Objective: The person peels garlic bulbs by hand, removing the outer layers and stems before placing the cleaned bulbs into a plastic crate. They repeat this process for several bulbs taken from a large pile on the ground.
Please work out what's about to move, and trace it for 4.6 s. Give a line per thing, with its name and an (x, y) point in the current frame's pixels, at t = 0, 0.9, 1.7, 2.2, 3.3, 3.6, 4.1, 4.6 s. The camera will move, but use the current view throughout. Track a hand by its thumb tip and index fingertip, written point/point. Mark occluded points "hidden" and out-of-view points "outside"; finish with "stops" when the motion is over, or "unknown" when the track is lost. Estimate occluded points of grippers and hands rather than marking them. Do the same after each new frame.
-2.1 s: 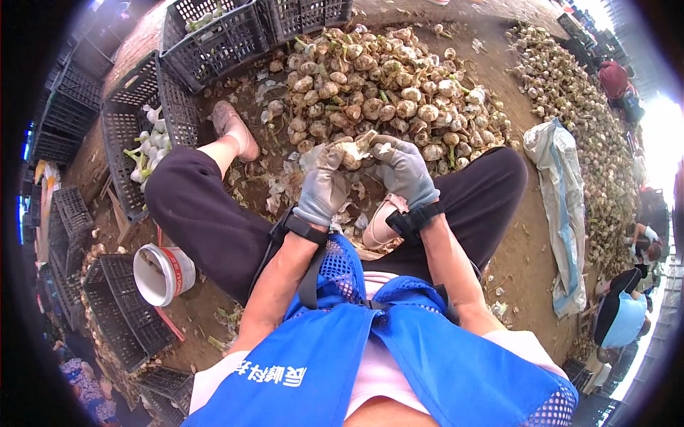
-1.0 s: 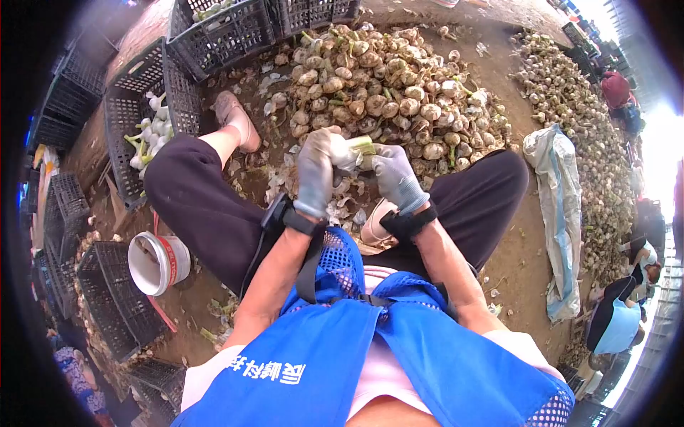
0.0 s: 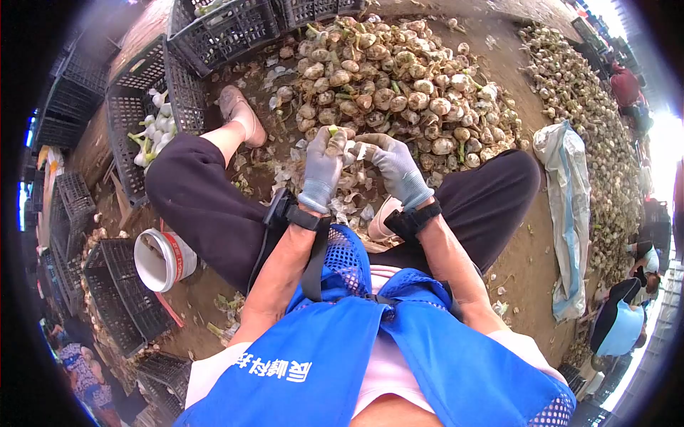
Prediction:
garlic bulb with short stem: (344, 153) (341, 140) (331, 157) outside hidden hidden hidden hidden
garlic bulb with green stem: hidden hidden hidden hidden (349, 140) (352, 148) (347, 157) (358, 149)
left hand: (342, 129)/(350, 134) (355, 141)/(352, 138) (315, 138)/(331, 136) (318, 145)/(325, 148) (364, 145)/(355, 130) (341, 138)/(350, 138) (338, 139)/(345, 140) (354, 139)/(356, 133)
right hand: (359, 144)/(355, 141) (364, 156)/(365, 138) (351, 181)/(347, 152) (355, 16)/(347, 12) (370, 132)/(365, 134) (373, 154)/(366, 144) (363, 157)/(356, 152) (372, 157)/(365, 150)

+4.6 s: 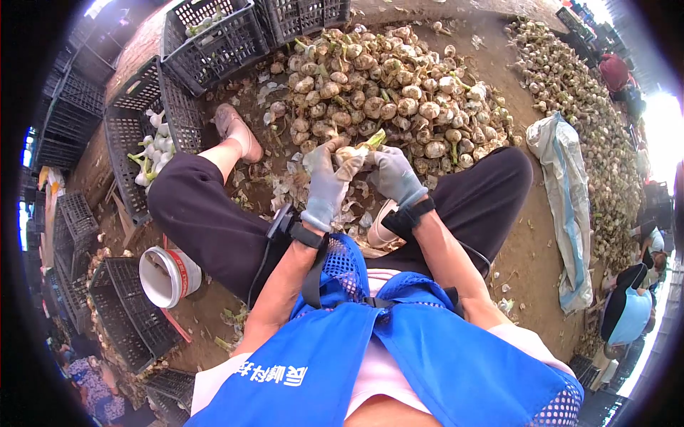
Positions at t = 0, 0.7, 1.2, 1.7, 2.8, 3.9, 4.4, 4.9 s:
garlic bulb with green stem: (349, 158) (349, 163) (352, 166) (349, 191) (334, 165) (317, 161) (310, 161) (337, 174)
left hand: (344, 148)/(347, 143) (335, 148)/(348, 146) (356, 161)/(357, 156) (357, 179)/(353, 178) (336, 156)/(336, 149) (295, 145)/(313, 142) (307, 153)/(314, 153) (260, 148)/(277, 153)
right hand: (363, 165)/(356, 158) (364, 172)/(356, 168) (363, 167)/(366, 163) (411, 145)/(412, 135) (354, 165)/(361, 142) (344, 207)/(340, 204) (332, 192)/(326, 181) (332, 178)/(331, 178)

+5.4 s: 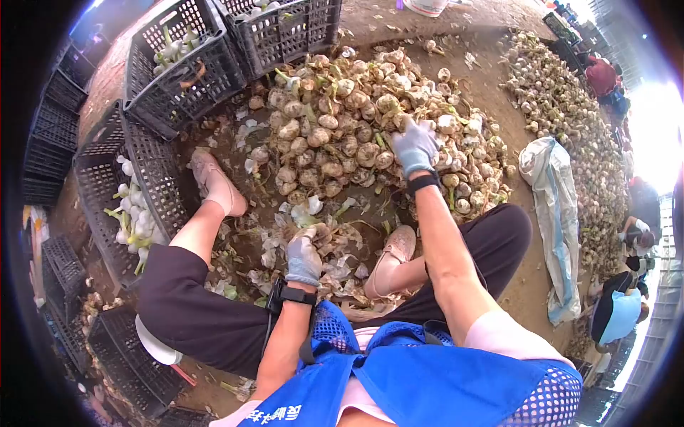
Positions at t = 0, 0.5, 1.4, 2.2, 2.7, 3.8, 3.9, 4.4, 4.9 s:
garlic bulb with green stem: (404, 123) (360, 197) (357, 248) (343, 249) (350, 242) (336, 255) (334, 256) (329, 250) (339, 251)
left hand: (311, 227)/(318, 225) (320, 214)/(343, 207) (344, 231)/(349, 226) (334, 236)/(338, 228) (349, 233)/(351, 223) (320, 234)/(335, 238) (315, 233)/(332, 236) (310, 225)/(322, 230) (316, 222)/(327, 236)
right hand: (399, 133)/(404, 119) (362, 202)/(363, 177) (372, 241)/(364, 239) (360, 247)/(352, 245) (371, 247)/(364, 237) (365, 226)/(373, 223) (354, 247)/(356, 237) (349, 258)/(342, 239) (349, 245)/(348, 243)

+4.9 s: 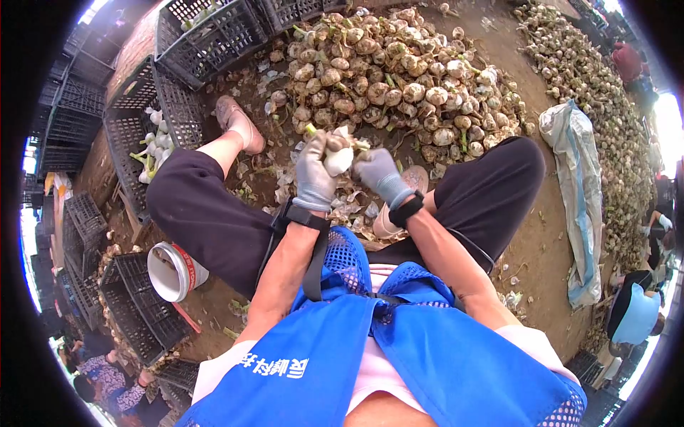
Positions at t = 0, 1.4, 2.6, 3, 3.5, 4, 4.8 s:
garlic bulb with green stem: (338, 160) (331, 148) (329, 148) (351, 155) hidden hidden hidden
large garlic bulb with green stem: hidden hidden hidden hidden (417, 76) (349, 132) (355, 145)
left hand: (317, 132)/(326, 144) (316, 136)/(326, 136) (312, 136)/(324, 136) (300, 141)/(313, 148) (323, 142)/(335, 146) (322, 129)/(338, 124) (346, 138)/(349, 126)
right hand: (353, 165)/(352, 165) (341, 143)/(341, 145) (371, 158)/(366, 142) (347, 138)/(338, 135) (408, 89)/(406, 78) (360, 135)/(364, 117) (380, 139)/(373, 134)

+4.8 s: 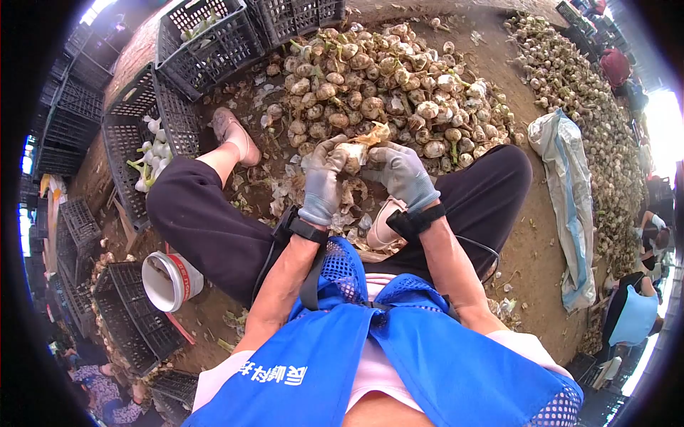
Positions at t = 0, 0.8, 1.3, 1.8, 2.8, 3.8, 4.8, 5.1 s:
large garlic bulb with green stem: (351, 157) (346, 161) (343, 159) (333, 165) (343, 167) (338, 163) (330, 163) (327, 161)
left hand: (343, 149)/(345, 138) (328, 147)/(353, 159) (327, 145)/(333, 145) (309, 142)/(325, 141) (330, 161)/(341, 155) (312, 144)/(333, 141) (325, 143)/(327, 145) (327, 144)/(327, 144)
right hand: (374, 151)/(368, 146) (362, 166)/(355, 157) (360, 168)/(354, 157) (377, 152)/(373, 144) (351, 156)/(349, 150) (352, 180)/(344, 177) (348, 157)/(342, 156) (344, 164)/(349, 147)

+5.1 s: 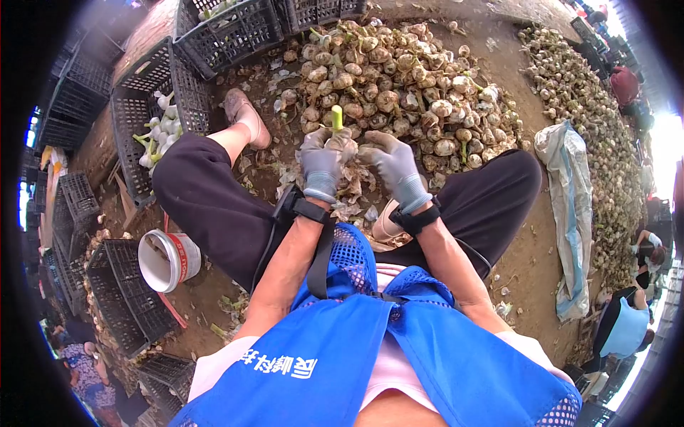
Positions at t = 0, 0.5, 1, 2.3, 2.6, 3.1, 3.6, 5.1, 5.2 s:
large garlic bulb with green stem: (341, 148) (348, 149) (348, 162) (312, 59) (143, 96) (147, 127) stops
garlic bulb with thick green stem: hidden hidden hidden hidden hidden (341, 114) (363, 148) (368, 148) (359, 156)
left hand: (347, 129)/(346, 130) (336, 130)/(342, 129) (321, 134)/(332, 138) (373, 184)/(365, 187) (361, 178)/(357, 178) (310, 131)/(328, 135) (366, 146)/(368, 127) (372, 141)/(367, 129) (352, 140)/(362, 138)
right hand: (362, 150)/(366, 135) (365, 165)/(363, 152) (343, 167)/(345, 138) (298, 36)/(291, 36) (278, 77)/(275, 59) (335, 116)/(342, 104) (378, 135)/(374, 134) (383, 168)/(374, 161) (379, 165)/(373, 156)

